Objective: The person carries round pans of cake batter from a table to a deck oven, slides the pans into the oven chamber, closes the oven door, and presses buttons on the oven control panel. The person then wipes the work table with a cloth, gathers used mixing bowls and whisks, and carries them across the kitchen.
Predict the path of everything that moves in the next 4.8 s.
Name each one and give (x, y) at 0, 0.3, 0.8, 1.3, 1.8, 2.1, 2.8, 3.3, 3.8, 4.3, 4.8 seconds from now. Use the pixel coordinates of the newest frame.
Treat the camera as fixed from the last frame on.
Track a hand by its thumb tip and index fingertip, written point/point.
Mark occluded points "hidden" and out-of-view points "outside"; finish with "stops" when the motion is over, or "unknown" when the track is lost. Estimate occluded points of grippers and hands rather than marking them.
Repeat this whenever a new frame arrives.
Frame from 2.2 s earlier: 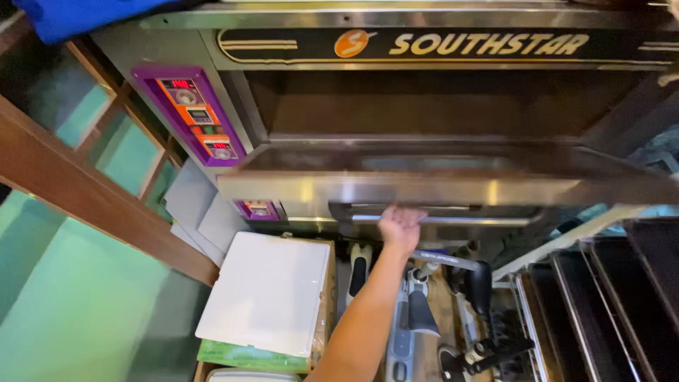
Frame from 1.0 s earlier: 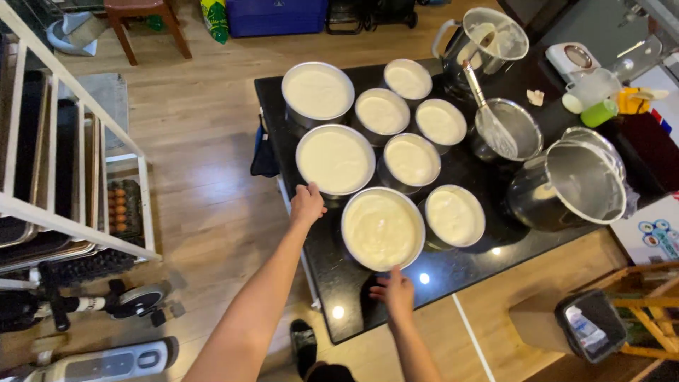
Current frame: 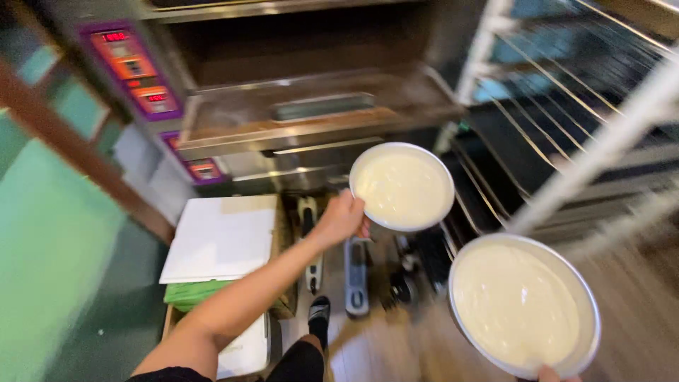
large round pan of batter: (402, 187) (264, 81) (244, 54) (247, 41) (252, 20) stops
large round pan of batter: (523, 307) (384, 135) (306, 53) (300, 37) (291, 17) stops
large round pan of batter: outside outside outside outside outside outside outside outside (415, 133) (285, 26) (306, 24)
small round pan of batter: outside outside outside outside outside outside outside outside (539, 274) (384, 94) (391, 96)
left hand: (361, 198)/(362, 209) (248, 104)/(257, 120) (229, 49)/(235, 55) (242, 31)/(240, 29) (324, 90)/(320, 85) (466, 280)/(472, 281) outside outside (376, 144)/(382, 151) (267, 29)/(276, 46) (292, 24)/(297, 34)
right hand: (552, 360)/(539, 358) (417, 164)/(407, 173) (326, 47)/(323, 59) (299, 33)/(302, 32) (325, 87)/(320, 82) (516, 259)/(516, 250) outside outside (543, 296)/(532, 287) (404, 117)/(398, 123) (409, 114)/(405, 122)

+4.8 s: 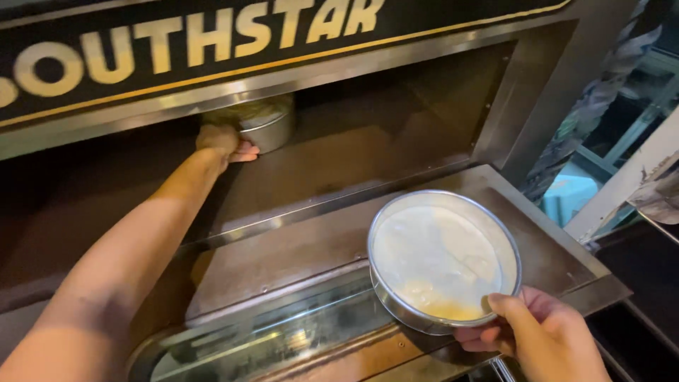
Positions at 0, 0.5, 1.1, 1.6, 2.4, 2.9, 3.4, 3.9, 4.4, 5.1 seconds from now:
small round pan of batter: (445, 260) (480, 250) (388, 98) hidden hidden hidden (386, 105) stops
small round pan of batter: hidden hidden hidden hidden hidden hidden outside (273, 203) (231, 167) hidden
left hand: (232, 119)/(244, 133) (305, 90)/(304, 85) (250, 259)/(261, 232) outside unknown
right hand: (495, 298)/(487, 315) (536, 291)/(520, 298) (365, 114)/(368, 115) outside unknown

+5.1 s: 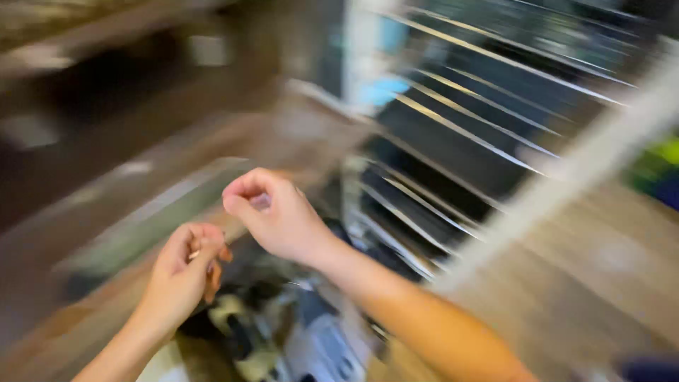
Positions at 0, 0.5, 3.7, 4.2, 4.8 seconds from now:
left hand: (216, 240)/(220, 238) (622, 301)/(618, 303) outside unknown
right hand: (229, 201)/(231, 198) outside (25, 186)/(34, 199) outside (40, 248)/(31, 248)

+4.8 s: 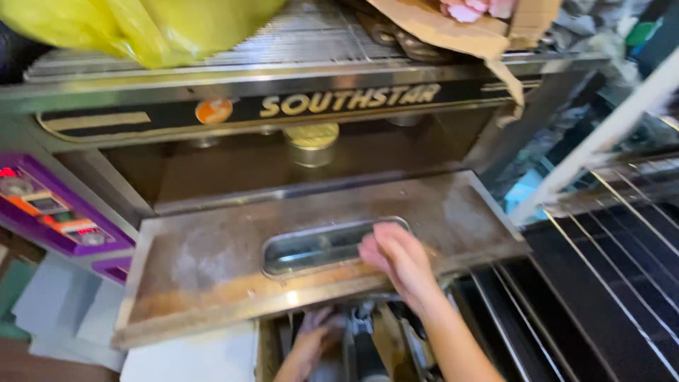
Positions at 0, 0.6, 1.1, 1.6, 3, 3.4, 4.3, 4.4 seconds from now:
steel oven door with window and bar handle: (329, 247) (335, 245) (326, 182) (322, 172) stops
left hand: (325, 320)/(324, 306) (333, 290)/(332, 281) (330, 203)/(314, 187) (194, 252)/(176, 240) (109, 236)/(57, 227) stops
right hand: (384, 238)/(377, 232) outside (433, 341)/(423, 338) (400, 280)/(402, 278) (327, 204)/(336, 166) stops

